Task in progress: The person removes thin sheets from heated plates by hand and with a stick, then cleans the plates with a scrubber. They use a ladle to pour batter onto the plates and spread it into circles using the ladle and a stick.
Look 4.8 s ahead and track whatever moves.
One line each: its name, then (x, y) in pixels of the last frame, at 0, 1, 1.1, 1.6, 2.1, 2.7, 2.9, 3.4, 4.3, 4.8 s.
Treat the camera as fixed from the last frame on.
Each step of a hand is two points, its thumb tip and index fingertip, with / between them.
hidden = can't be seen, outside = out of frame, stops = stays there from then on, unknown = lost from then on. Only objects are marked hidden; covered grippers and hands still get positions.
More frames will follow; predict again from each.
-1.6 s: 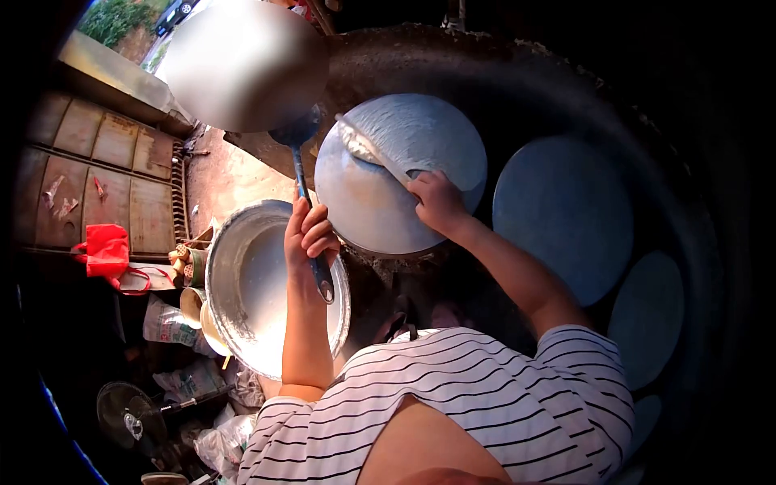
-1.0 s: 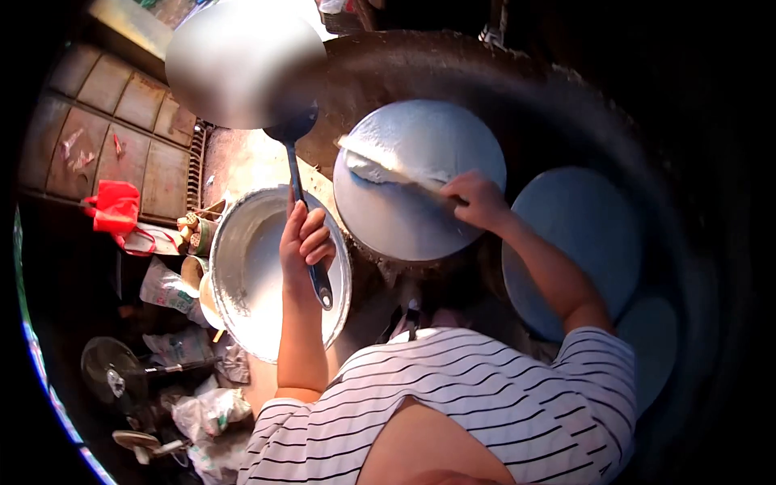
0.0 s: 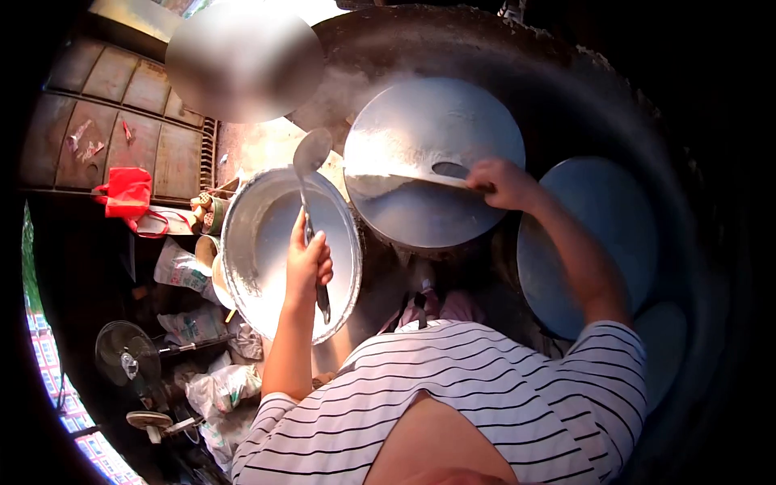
long-handled metal ladle: (307, 216) (270, 246) (242, 254) (240, 280) (278, 270) (392, 250) (429, 231) (418, 208) (314, 276) (355, 282)
long flat wooden stick: (430, 177) (343, 228) (343, 225) (410, 273) (467, 273) (499, 228) (505, 250) (506, 236) (477, 253) (388, 334)
left hand: (323, 235)/(307, 210) (291, 284)/(272, 243) (264, 290)/(246, 250) (254, 311)/(240, 270) (294, 306)/(280, 261) (397, 294)/(387, 243) (430, 274)/(426, 224) (420, 211)/(420, 200) (302, 276)/(290, 304) (347, 271)/(361, 278)
right hand: (491, 193)/(478, 181) (354, 254)/(356, 241) (345, 243)/(350, 237) (406, 278)/(413, 266) (462, 286)/(468, 273) (503, 258)/(510, 241) (499, 279)/(508, 261) (503, 265)/(507, 247) (471, 287)/(478, 270) (413, 373)/(421, 359)

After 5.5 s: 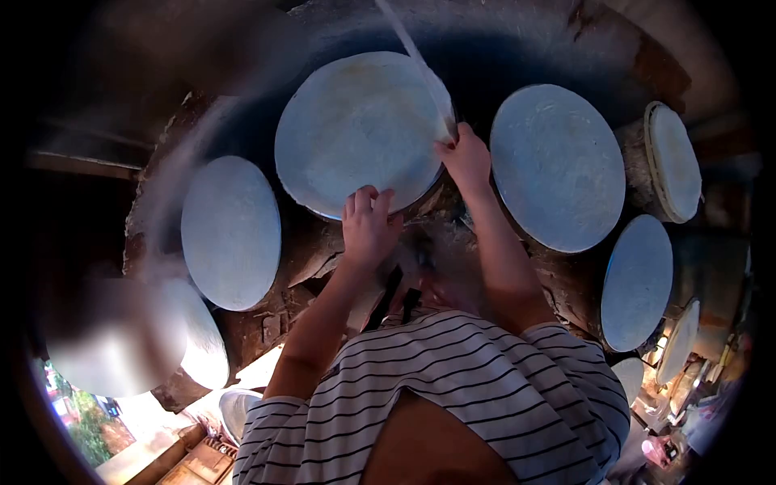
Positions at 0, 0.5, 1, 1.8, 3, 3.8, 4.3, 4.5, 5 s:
long flat wooden stick: (424, 73) (371, 51) (495, 42) (726, 241) (721, 228) (595, 457) outside (562, 481) (569, 469)
thin round white sheet: (361, 133) (349, 132) (368, 114) (668, 135) (671, 155) stops
left hand: (395, 217)/(389, 192) (375, 193)/(364, 183) (314, 130)/(306, 119) unknown
right hand: (438, 145)/(454, 140) (406, 109)/(414, 102) (474, 121)/(488, 96) (703, 225)/(705, 241) (706, 226)/(701, 231) (579, 448)/(566, 452) outside (540, 483)/(537, 483) (542, 479)/(540, 477)

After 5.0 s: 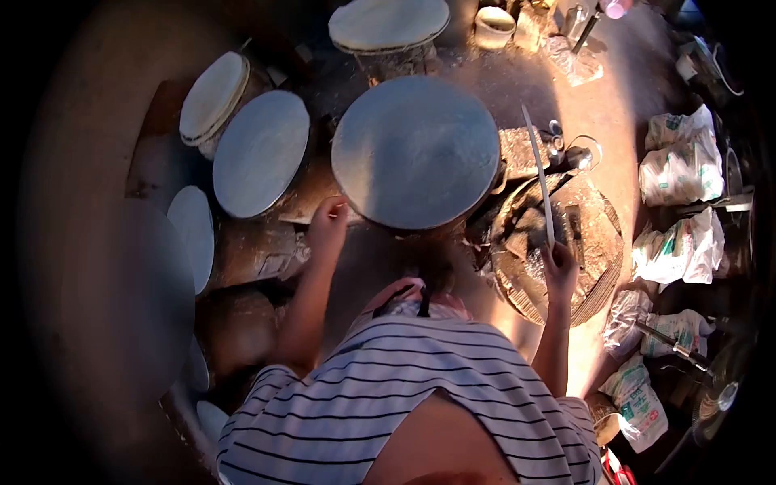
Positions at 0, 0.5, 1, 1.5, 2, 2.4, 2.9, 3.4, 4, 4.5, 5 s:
long flat wooden stick: (543, 188) (481, 159) (390, 135) (152, 303) (169, 430) (182, 454) (200, 464) (190, 451) (184, 414) (220, 285) (256, 283)
steel wool scrubber: (543, 259) (543, 259) (545, 220) (228, 317) (174, 336) (164, 336) (208, 388) (165, 322) (253, 352) (537, 251) hidden
left hand: (345, 202)/(345, 200) (455, 255)/(461, 245) (378, 254)/(384, 244) (210, 353)/(206, 345) (190, 408)/(187, 406) (196, 422)/(193, 421) (204, 429)/(202, 429) (200, 424)/(197, 422) (209, 413)/(205, 409) (254, 307)/(256, 309) (304, 345)/(304, 346)
right hand: (541, 249)/(544, 247) (457, 210)/(459, 205) (548, 268)/(551, 244) (240, 317)/(222, 302) (179, 337)/(175, 334) (167, 339)/(164, 335) (205, 385)/(207, 386) (162, 324)/(161, 319) (260, 351)/(251, 346) (530, 262)/(538, 248) (271, 345)/(270, 343)

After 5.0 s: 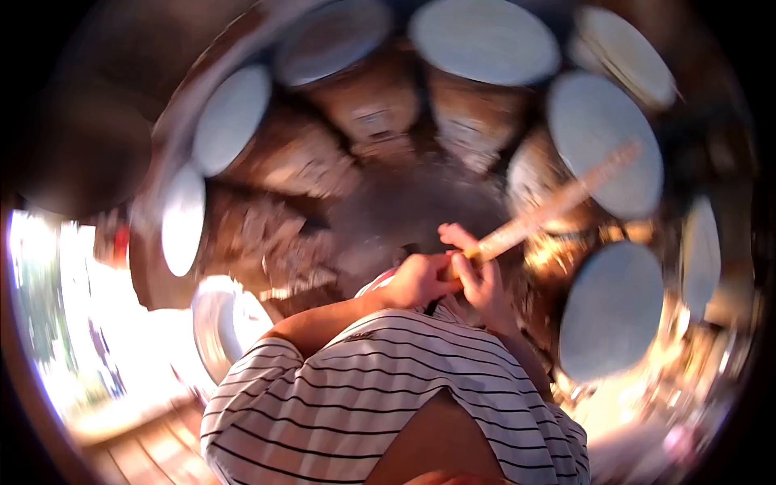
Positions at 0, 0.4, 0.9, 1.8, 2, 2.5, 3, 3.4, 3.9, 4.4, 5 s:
long-handled metal ladle: hidden (237, 300) (257, 322) (255, 329) (238, 320) (127, 369) (190, 363) (181, 319) (233, 62) (333, 32) (323, 18)
long flat wooden stick: (533, 218) (333, 166) (215, 292) (221, 306) (225, 308) (120, 327) (182, 326) (183, 288) (293, 90) (379, 31) (371, 15)
left hand: (455, 281)/(444, 270) (240, 279)/(233, 278) (251, 311)/(249, 321) (245, 329)/(247, 329) (226, 320)/(228, 324) (118, 375)/(127, 378) (177, 373)/(184, 383) (167, 326)/(170, 339) (209, 68)/(202, 83) (325, 37)/(326, 22) (312, 30)/(315, 13)
right hand: (459, 254)/(455, 243) (355, 211)/(355, 219) (225, 271)/(224, 275) (228, 294)/(225, 297) (231, 299)/(227, 300) (127, 314)/(123, 319) (186, 314)/(189, 316) (195, 281)/(195, 282) (314, 131)/(312, 112) (370, 61)/(381, 51) (363, 46)/(366, 32)

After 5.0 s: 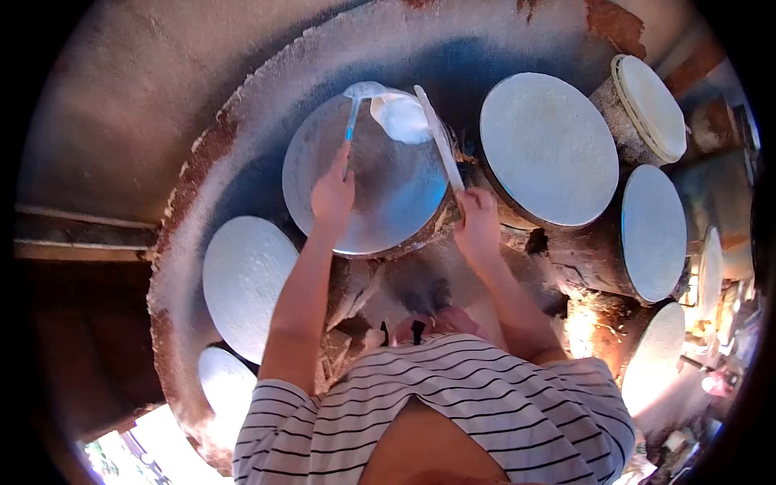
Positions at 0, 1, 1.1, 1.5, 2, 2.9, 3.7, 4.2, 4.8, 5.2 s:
long-handled metal ladle: (348, 139) (296, 182) (294, 193) (286, 205) (301, 218) (288, 244) (300, 273) (351, 294) (329, 287) (281, 334)
long flat wooden stick: (446, 155) (405, 144) (381, 151) (369, 142) (351, 140) (345, 157) (364, 176) (387, 141) (446, 175) (367, 270)
left hand: (350, 175)/(346, 143) (311, 205)/(296, 181) (309, 211)/(294, 188) (306, 224)/(288, 203) (333, 230)/(302, 220) (321, 253)/(287, 248) (334, 283)/(302, 278) (385, 319)/(353, 304) (377, 321)/(338, 299) (323, 365)/(286, 338)
right hand: (450, 212)/(448, 188) (431, 196)/(421, 177) (412, 196)/(402, 177) (407, 180)/(392, 165) (400, 156)/(380, 150) (394, 142)/(379, 145) (417, 140)/(399, 145) (442, 129)/(422, 131) (489, 199)/(477, 189) (379, 289)/(377, 277)

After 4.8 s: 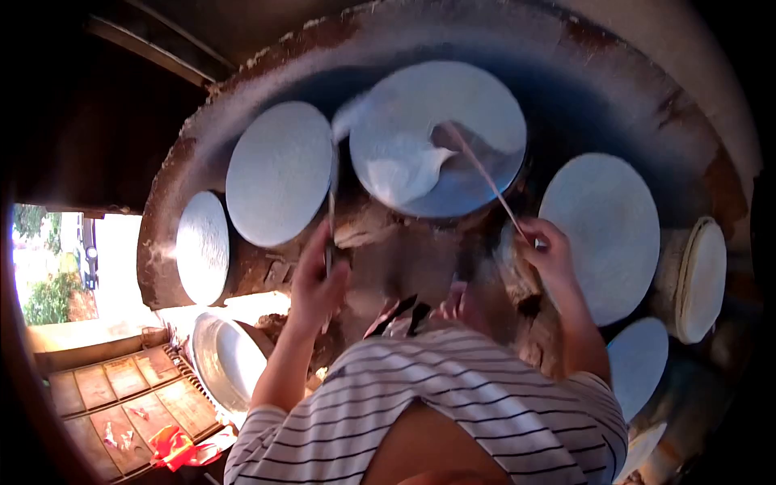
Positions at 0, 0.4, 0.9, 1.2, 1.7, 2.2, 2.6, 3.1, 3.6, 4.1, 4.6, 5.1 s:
long-handled metal ladle: (332, 209) (266, 219) (255, 224) (294, 212) (390, 166) (421, 147) (420, 124) (394, 154) (419, 193) (175, 315) (219, 363) (227, 321)
long flat wooden stick: (495, 192) (375, 218) (402, 247) (476, 210) (488, 201) (527, 173) (498, 181) (483, 179) (463, 200) (473, 219) (359, 256) (284, 195)
left hand: (349, 264)/(332, 223) (280, 266)/(269, 225) (269, 275)/(258, 235) (302, 264)/(293, 222) (394, 222)/(384, 173) (429, 195)/(422, 150) (420, 147)/(425, 114) (392, 156)/(389, 164) (412, 191)/(401, 210) (184, 340)/(180, 328) (218, 358)/(217, 361) (222, 323)/(228, 316)
right hand: (515, 238)/(511, 222) (373, 240)/(380, 230) (402, 271)/(410, 257) (474, 238)/(478, 223) (505, 238)/(505, 222) (522, 221)/(527, 198) (510, 228)/(513, 204) (512, 227)/(510, 208) (472, 227)/(475, 205) (467, 252)/(473, 236) (390, 302)/(391, 278) (311, 212)/(307, 199)

